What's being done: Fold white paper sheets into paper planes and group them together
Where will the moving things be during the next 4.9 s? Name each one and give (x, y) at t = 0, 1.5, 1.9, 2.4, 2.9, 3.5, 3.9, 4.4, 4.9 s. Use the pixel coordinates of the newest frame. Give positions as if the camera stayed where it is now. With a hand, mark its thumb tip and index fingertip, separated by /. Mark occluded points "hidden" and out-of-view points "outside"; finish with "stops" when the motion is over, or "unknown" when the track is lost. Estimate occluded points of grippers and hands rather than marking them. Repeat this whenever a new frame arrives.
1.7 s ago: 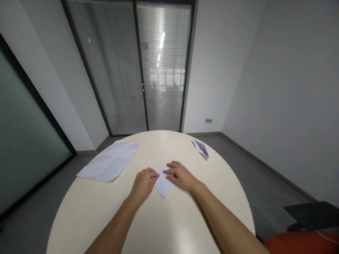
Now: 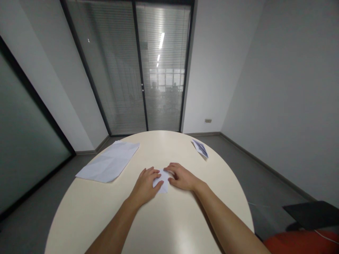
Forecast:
small folded white paper: (164, 181) (161, 172) (163, 171) (163, 168) (163, 165) (162, 166) (163, 172) (163, 176) (164, 180)
left hand: (161, 182)/(162, 177) (159, 177)/(163, 177) (157, 174)/(162, 175) (155, 172)/(157, 171) (153, 168)/(154, 168) (150, 167)/(152, 163) (150, 171)/(152, 167) (150, 176)/(155, 170) (151, 178)/(161, 176)
right hand: (170, 180)/(163, 171) (167, 178)/(165, 175) (170, 173)/(166, 173) (172, 167)/(170, 168) (173, 164)/(170, 163) (175, 161)/(170, 160) (174, 165)/(169, 164) (174, 168)/(170, 168) (171, 171)/(165, 170)

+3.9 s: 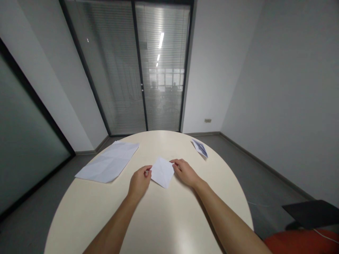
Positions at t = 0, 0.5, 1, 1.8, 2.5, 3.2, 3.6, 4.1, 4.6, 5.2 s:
small folded white paper: (163, 172) (163, 176) (164, 180) (167, 183) (167, 182) (165, 178) (164, 177) (164, 176) (163, 172) (162, 170)
left hand: (150, 171)/(152, 167) (150, 175)/(155, 170) (151, 178)/(161, 176) (165, 190)/(167, 178) (166, 196)/(168, 178) (161, 185)/(163, 175) (160, 183)/(161, 174) (161, 189)/(161, 180) (160, 181)/(163, 180) (159, 177)/(161, 178)
right hand: (174, 164)/(169, 163) (174, 167)/(170, 168) (171, 171)/(165, 169) (171, 173)/(164, 170) (172, 174)/(166, 172) (173, 174)/(169, 173) (173, 180)/(168, 173) (172, 178)/(169, 174) (171, 175)/(169, 176) (171, 174)/(166, 173)

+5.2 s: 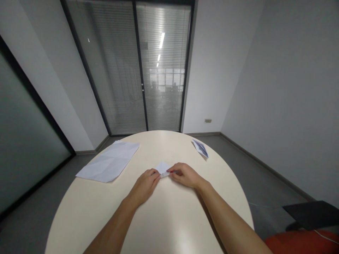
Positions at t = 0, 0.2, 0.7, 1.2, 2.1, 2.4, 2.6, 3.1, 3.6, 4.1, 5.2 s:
left hand: (160, 177)/(162, 178) (160, 176)/(162, 178) (156, 174)/(159, 172) (155, 175)/(158, 169) (156, 178)/(161, 171) (157, 177)/(163, 175) (156, 178)/(163, 175) (157, 178)/(163, 175) (159, 178)/(163, 175) (160, 179)/(166, 177) (159, 180)/(167, 176)

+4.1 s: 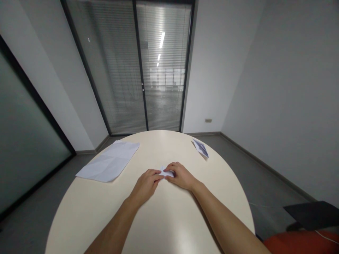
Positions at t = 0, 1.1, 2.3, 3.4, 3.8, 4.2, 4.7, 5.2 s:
right hand: (166, 177)/(163, 172) (168, 173)/(163, 169) (174, 169)/(167, 165) (170, 173)/(164, 168) (167, 177)/(163, 168) (166, 178)/(164, 168) (168, 177)/(165, 169) (169, 173)/(168, 174)

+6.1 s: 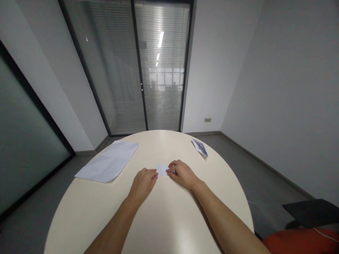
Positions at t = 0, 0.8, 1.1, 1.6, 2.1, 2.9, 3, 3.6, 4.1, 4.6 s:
left hand: (156, 176)/(159, 175) (156, 177)/(159, 175) (156, 176)/(158, 175) (153, 173)/(155, 172) (151, 172)/(152, 172) (155, 172)/(156, 171) (157, 174)/(158, 170) (156, 173)/(158, 164) (155, 169)/(159, 168) (154, 172)/(159, 170)
right hand: (169, 174)/(166, 172) (170, 173)/(167, 172) (171, 172)/(168, 172) (171, 171)/(169, 172) (172, 172)/(170, 171) (174, 162)/(172, 162) (174, 162)/(172, 161) (174, 164)/(166, 163) (168, 169)/(163, 161) (170, 170)/(162, 162)

